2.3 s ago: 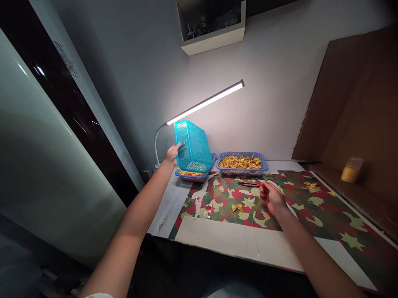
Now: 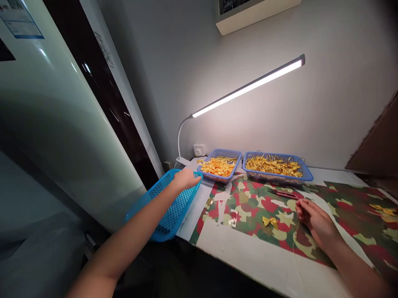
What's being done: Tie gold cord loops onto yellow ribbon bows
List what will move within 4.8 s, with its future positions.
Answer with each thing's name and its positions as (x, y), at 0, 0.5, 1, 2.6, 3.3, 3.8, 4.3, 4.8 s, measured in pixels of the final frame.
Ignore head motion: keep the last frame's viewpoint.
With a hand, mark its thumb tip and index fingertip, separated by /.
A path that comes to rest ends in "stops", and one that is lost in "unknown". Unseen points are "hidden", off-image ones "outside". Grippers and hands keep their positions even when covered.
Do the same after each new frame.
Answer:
needle with thin gold cord: (295, 228) hidden hidden (304, 211) (299, 213) (297, 216) stops
left hand: (201, 177)/(191, 179) (204, 159)/(203, 158) (214, 155)/(214, 155) (214, 166)/(212, 163) unknown

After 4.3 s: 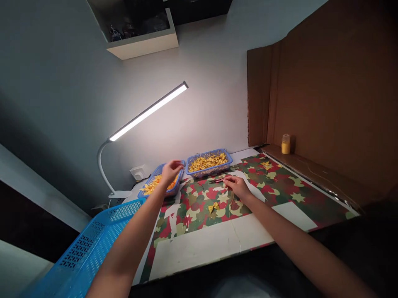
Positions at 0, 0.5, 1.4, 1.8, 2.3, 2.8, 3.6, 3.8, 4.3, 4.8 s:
yellow ribbon bow: (213, 207) (213, 207) (213, 202) (207, 193) (209, 195) (209, 195) (202, 194) (205, 216) (210, 227) (210, 229)
needle with thin gold cord: (228, 194) (228, 193) (220, 194) hidden hidden hidden (211, 199) (213, 218) (215, 228) (216, 229)
left hand: (184, 168)/(184, 165) (211, 202)/(210, 198) (212, 203)/(212, 199) (206, 199)/(204, 192) (207, 202)/(207, 192) (207, 203)/(206, 192) (202, 199)/(199, 192) (205, 218)/(202, 210) (209, 230)/(207, 220) (209, 232)/(207, 221)
right hand: (222, 179)/(223, 181) (222, 180)/(223, 181) (217, 189)/(217, 190) (214, 199)/(211, 200) (214, 201)/(209, 202) (213, 201)/(209, 203) (214, 202)/(211, 203) (216, 219)/(213, 221) (219, 230)/(214, 234) (220, 232)/(213, 236)

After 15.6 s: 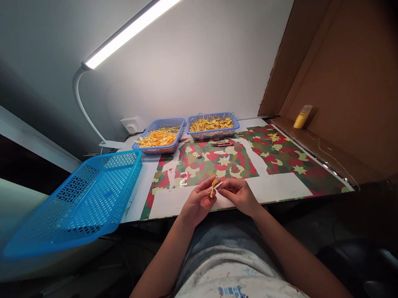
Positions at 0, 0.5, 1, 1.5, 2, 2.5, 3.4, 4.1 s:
yellow ribbon bow: (213, 187) (216, 188) (214, 187) (216, 186) (219, 182) (220, 179) (224, 174) (224, 178)
needle with thin gold cord: (218, 185) (220, 185) (220, 185) hidden hidden hidden (226, 168) (226, 170)
left hand: (214, 189)/(214, 178) (216, 191)/(216, 179) (214, 190)/(215, 178) (215, 188)/(214, 177) (220, 187)/(216, 175) (220, 186)/(218, 175) (226, 181)/(225, 169) (228, 182)/(228, 172)
right hand: (217, 189)/(216, 192) (217, 190)/(215, 193) (216, 190)/(214, 191) (216, 189)/(215, 189) (218, 184)/(217, 185) (218, 183)/(213, 185) (228, 167)/(226, 169) (229, 168)/(225, 170)

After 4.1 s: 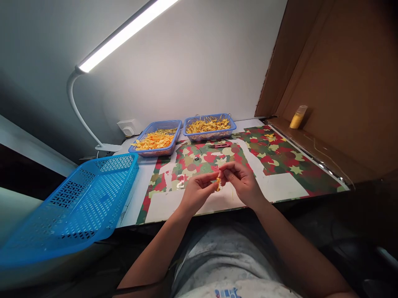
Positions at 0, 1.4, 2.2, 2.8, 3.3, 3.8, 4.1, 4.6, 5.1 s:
yellow ribbon bow: (219, 180) (217, 176) (209, 175) (209, 175) (209, 175) (209, 175) (209, 175) (209, 175) (211, 170)
needle with thin gold cord: (221, 172) (246, 129) (206, 158) (203, 158) (203, 158) (204, 159) (205, 157) (209, 151) (224, 141)
left hand: (223, 184)/(224, 173) (209, 177)/(216, 175) (199, 156)/(198, 157) (200, 154)/(200, 160) (202, 156)/(204, 159) (204, 158)/(203, 158) (201, 155)/(200, 156) (209, 168)/(205, 165) (211, 171)/(206, 172)
right hand: (224, 170)/(221, 172) (255, 113)/(246, 118) (209, 159)/(209, 162) (205, 161)/(204, 163) (204, 160)/(204, 163) (205, 160)/(203, 163) (206, 156)/(205, 159) (211, 146)/(208, 149) (235, 126)/(228, 134)

